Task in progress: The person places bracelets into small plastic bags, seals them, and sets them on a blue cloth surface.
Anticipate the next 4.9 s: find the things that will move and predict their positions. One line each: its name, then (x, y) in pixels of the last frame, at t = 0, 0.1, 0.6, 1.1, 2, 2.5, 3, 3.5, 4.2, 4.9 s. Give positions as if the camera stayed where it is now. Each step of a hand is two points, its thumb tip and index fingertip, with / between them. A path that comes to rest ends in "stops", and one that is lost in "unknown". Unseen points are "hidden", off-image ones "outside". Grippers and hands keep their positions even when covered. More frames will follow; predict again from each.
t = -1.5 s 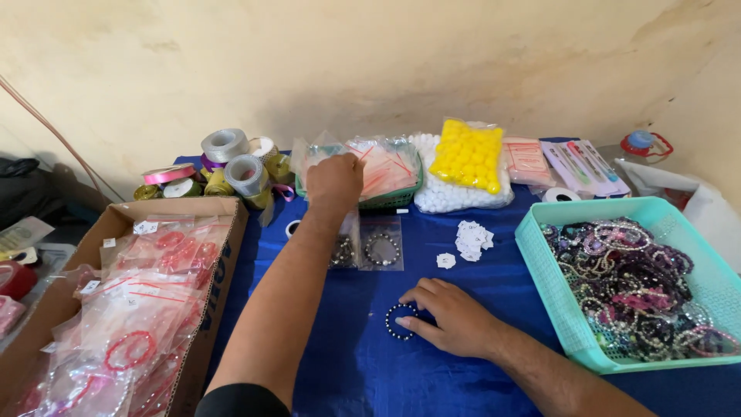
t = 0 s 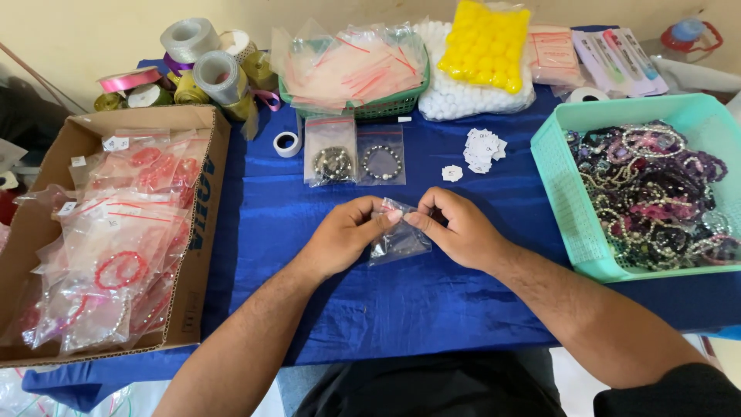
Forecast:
small clear zip bag: (397, 234) (397, 232) (394, 246) (386, 252) (379, 248) (374, 233) (374, 232) (378, 249) (386, 243) (396, 240)
black and silver bead bracelet: (402, 237) (402, 237) (402, 237) (402, 237) (402, 237) (402, 237) (421, 190) (400, 216) (389, 231) (396, 243)
left hand: (394, 218)/(399, 218) (392, 213)/(401, 219) (396, 215)/(403, 225) (396, 214)/(400, 225) (386, 207)/(392, 215) (387, 210)/(387, 206) (382, 209)/(380, 203) (400, 237)/(397, 221) (390, 221)/(395, 202) (389, 216)/(393, 202)
right hand: (412, 220)/(423, 219) (409, 222)/(425, 221) (407, 227)/(428, 221) (407, 231)/(418, 218) (406, 247)/(395, 219) (416, 242)/(407, 200) (420, 211)/(428, 184) (415, 231)/(406, 205) (414, 226)/(422, 209) (422, 210)/(428, 217)

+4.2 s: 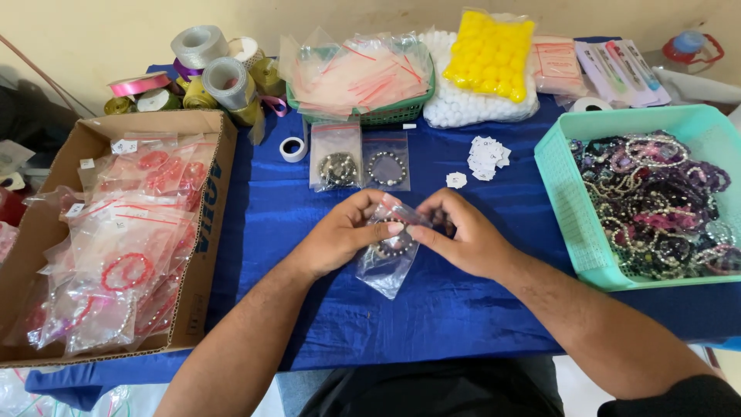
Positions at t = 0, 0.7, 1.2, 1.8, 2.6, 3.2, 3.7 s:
small clear zip bag: (389, 249) (399, 247) (398, 259) (403, 264) (408, 267) stops
black and silver bead bracelet: (393, 236) (399, 249) (397, 265) (402, 270) stops
left hand: (393, 228)/(398, 209) (392, 223)/(396, 209) (395, 229)/(395, 222) (393, 230)/(395, 231) (395, 234)/(397, 236) stops
right hand: (417, 232)/(424, 216) (424, 217)/(430, 224) (417, 229)/(422, 233) (410, 235)/(415, 237) stops

